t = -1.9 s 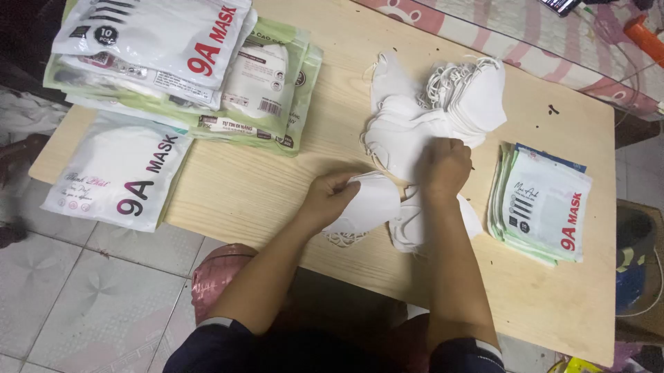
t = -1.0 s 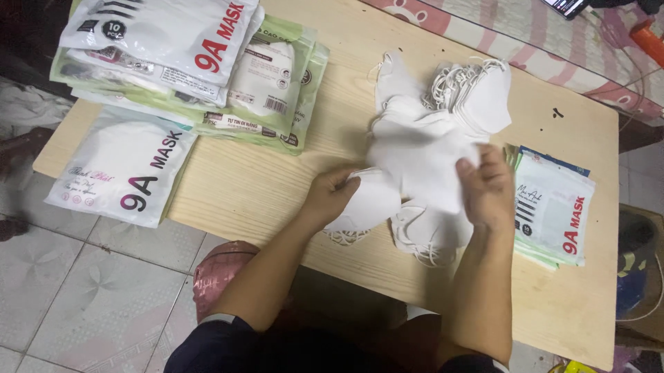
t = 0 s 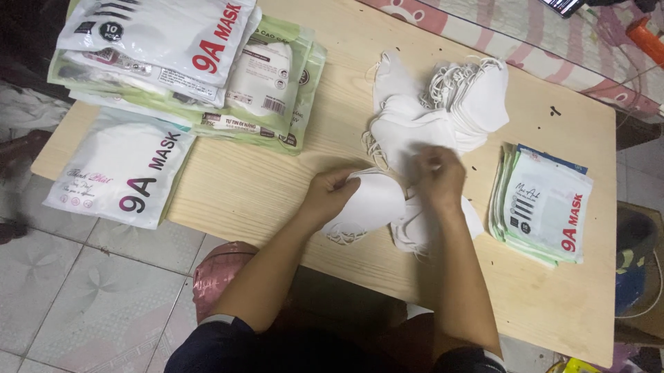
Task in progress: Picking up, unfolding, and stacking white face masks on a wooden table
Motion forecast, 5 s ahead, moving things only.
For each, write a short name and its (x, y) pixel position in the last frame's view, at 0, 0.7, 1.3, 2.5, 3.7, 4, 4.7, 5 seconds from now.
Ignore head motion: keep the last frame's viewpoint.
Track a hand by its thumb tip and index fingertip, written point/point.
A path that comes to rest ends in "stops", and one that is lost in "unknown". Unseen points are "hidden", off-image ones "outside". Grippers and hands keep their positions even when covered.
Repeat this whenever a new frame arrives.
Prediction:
stack of white face masks: (369, 204) (369, 208) (371, 211) (374, 177) stops
stack of white face masks: hidden hidden hidden (407, 220) (371, 211) stops
white face mask: (411, 143) (428, 140) (369, 212) (365, 200) hidden hidden hidden hidden
right hand: (423, 153)/(424, 147) (455, 143)/(459, 141) (383, 182)/(383, 176) (417, 202)/(425, 193) (407, 202)/(411, 194) (431, 207)/(447, 185) (452, 201)/(462, 196) (476, 200)/(483, 196)

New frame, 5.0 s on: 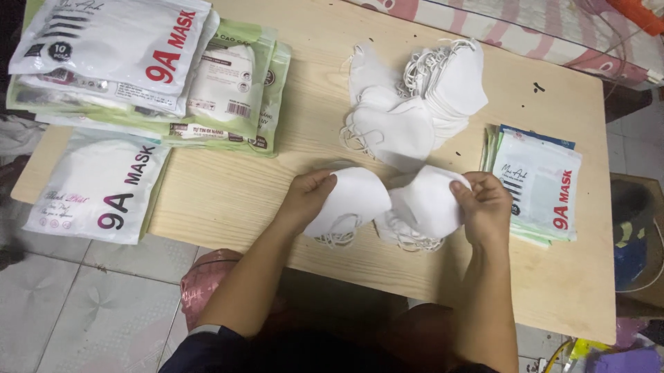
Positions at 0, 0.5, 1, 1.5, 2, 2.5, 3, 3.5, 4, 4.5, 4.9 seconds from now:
stack of white face masks: (350, 202) (343, 205) (356, 220) (350, 205) (348, 204) (349, 213) (361, 228) (355, 211) (352, 207) (348, 212) (345, 218)
white face mask: (428, 201) (381, 227) (359, 223) (350, 205) (348, 204) (349, 213) hidden hidden hidden hidden hidden
white face mask: hidden hidden (422, 203) (422, 203) (418, 208) (386, 244) (363, 229) (358, 210) (355, 208) (349, 211) hidden
white face mask: hidden hidden hidden hidden hidden hidden (441, 199) (428, 204) (417, 208) (404, 235) (370, 235)
left hand: (333, 176)/(342, 174) (338, 185)/(349, 185) (345, 194)/(356, 191) (336, 178)/(343, 175) (335, 181)/(341, 178) (342, 191)/(350, 190) (351, 201)/(361, 200) (344, 187)/(351, 189) (332, 177)/(340, 176) (344, 189)/(352, 187) (347, 196)/(356, 195)
right hand: (457, 184)/(463, 180) (398, 197)/(404, 191) (378, 198)/(380, 192) (416, 198)/(427, 177) (435, 184)/(442, 180) (399, 211)/(404, 203) (378, 208)/(381, 200) (407, 192)/(411, 187) (433, 203)/(442, 188) (406, 213)/(409, 207) (385, 211)/(387, 207)

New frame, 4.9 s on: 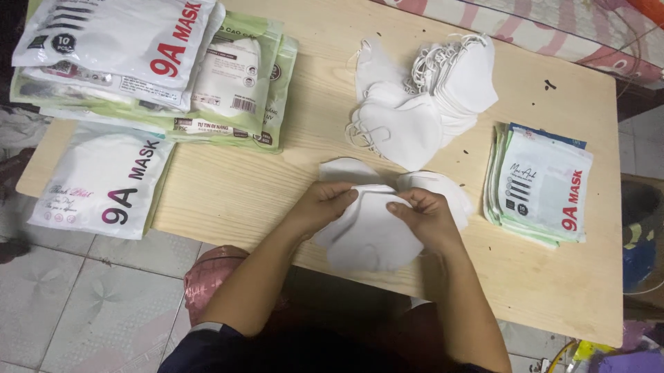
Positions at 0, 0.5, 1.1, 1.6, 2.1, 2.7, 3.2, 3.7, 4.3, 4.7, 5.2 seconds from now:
stack of white face masks: (349, 216) (365, 229) (357, 206) (359, 206) (358, 205) (354, 202) (351, 211) (359, 212) (359, 214) (357, 214) (359, 204)
white face mask: (375, 233) (366, 232) (358, 206) (359, 207) (358, 205) (353, 202) hidden hidden hidden hidden hidden
white face mask: (442, 193) (442, 193) (442, 193) (442, 193) (440, 239) (379, 268) (306, 238) (309, 232) (319, 230) (324, 224) (345, 209)
left hand: (351, 193)/(360, 193) (357, 201)/(363, 198) (343, 177)/(347, 173) (344, 177)/(347, 173) (345, 175)/(349, 172) (344, 173)/(347, 169) (348, 182)/(356, 182) (350, 185)/(358, 181) (350, 182)/(357, 176) (354, 187)/(358, 185) (348, 177)/(350, 173)
right hand: (390, 209)/(392, 205) (385, 208)/(385, 201) (431, 207)/(442, 186) (432, 207)/(447, 185) (455, 199)/(461, 188) (441, 205)/(443, 195) (389, 190)/(391, 181) (385, 188)/(385, 181) (385, 184)/(383, 180) (382, 184)/(379, 182) (426, 201)/(442, 179)

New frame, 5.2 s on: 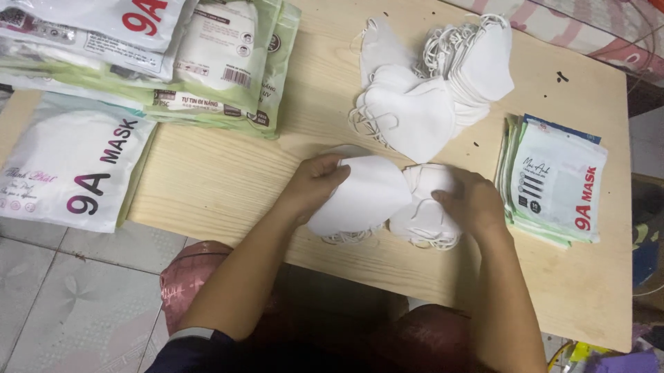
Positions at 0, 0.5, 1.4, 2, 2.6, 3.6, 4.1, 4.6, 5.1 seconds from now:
stack of white face masks: (362, 196) (360, 195) (358, 209) (359, 200) (358, 199) (356, 201) (356, 200) (355, 199) (350, 205)
white face mask: (426, 202) (460, 216) (348, 210) (353, 201) (348, 199) hidden hidden hidden hidden
white face mask: hidden hidden (427, 199) (427, 199) (426, 237) (347, 201) (350, 201) (343, 200) hidden
white face mask: hidden hidden hidden hidden (419, 193) (419, 193) (431, 200) (436, 193) (362, 205)
left hand: (351, 166)/(353, 162) (346, 168)/(354, 160) (356, 177)/(360, 170) (354, 170)/(355, 165) (345, 177)/(358, 176) (349, 168)/(352, 177) (348, 170)/(352, 178) (347, 167)/(355, 173) (354, 164)/(360, 177)
right hand: (435, 195)/(452, 171) (467, 198)/(468, 194) (380, 181)/(383, 177) (433, 197)/(448, 170) (450, 214)/(452, 211) (431, 185)/(443, 160) (453, 183)/(459, 175) (483, 174)/(482, 168) (396, 180)/(396, 174)

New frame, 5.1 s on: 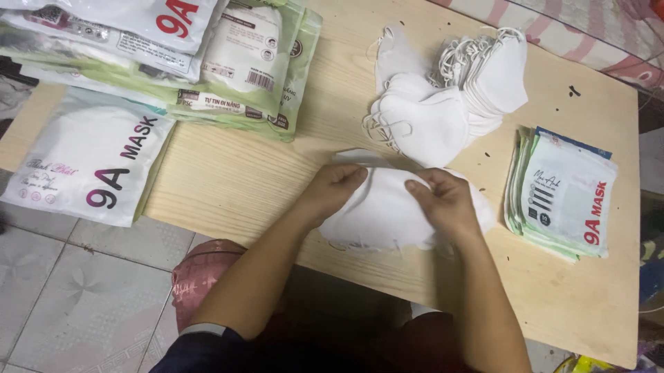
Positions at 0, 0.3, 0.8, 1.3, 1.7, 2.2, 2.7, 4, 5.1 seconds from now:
white face mask: (384, 209) (375, 212) (376, 207) (375, 204) (374, 204) (368, 203) hidden hidden hidden
white face mask: hidden (465, 206) (465, 206) (473, 206) (464, 210) (450, 234) (394, 211) (378, 211) hidden
white face mask: hidden hidden hidden hidden hidden hidden hidden (461, 240) (372, 213)
left hand: (369, 169)/(374, 182) (369, 176)/(372, 180) (366, 173)/(369, 177) (361, 172)/(365, 181) (360, 172)/(362, 183) (357, 163)/(363, 169) (369, 172)/(379, 177) (362, 177)/(373, 176) (367, 177)/(370, 178)
right hand: (410, 186)/(410, 180) (395, 186)/(395, 181) (446, 198)/(466, 173) (493, 192)/(502, 186) (490, 193)/(492, 189) (470, 188)/(472, 176) (423, 179)/(425, 178) (485, 214)/(491, 201) (460, 200)/(470, 181)

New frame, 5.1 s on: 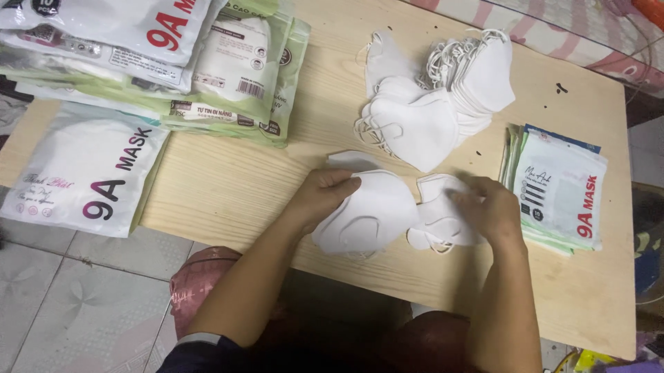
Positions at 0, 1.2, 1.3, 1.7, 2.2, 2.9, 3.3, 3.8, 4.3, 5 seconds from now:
stack of white face masks: (366, 212) (353, 212) (350, 215) (367, 222) (367, 210) (366, 208) (347, 215) (361, 210) stops
white face mask: (366, 212) (355, 212) (350, 215) hidden hidden hidden hidden hidden hidden hidden
white face mask: (443, 209) (401, 232) (388, 226) (369, 224) (367, 210) (366, 208) hidden hidden hidden hidden
white face mask: hidden hidden hidden (450, 207) (450, 207) (451, 220) (399, 209) (371, 211) (366, 208) (366, 208)
left hand: (360, 177)/(363, 178) (361, 181)/(365, 180) (362, 184)/(368, 182) (367, 191)/(372, 188) (356, 174)/(358, 177) (351, 179)/(359, 176) (351, 181)/(359, 165) (352, 163)/(361, 163) (347, 173)/(352, 174) (349, 170)/(352, 178)
right hand: (452, 197)/(462, 178) (418, 197)/(416, 186) (404, 195)/(401, 180) (391, 192)/(393, 180) (443, 198)/(460, 180) (465, 212)/(471, 192) (404, 202)/(403, 172) (379, 200)/(384, 166) (447, 181)/(452, 162) (473, 192)/(479, 187)

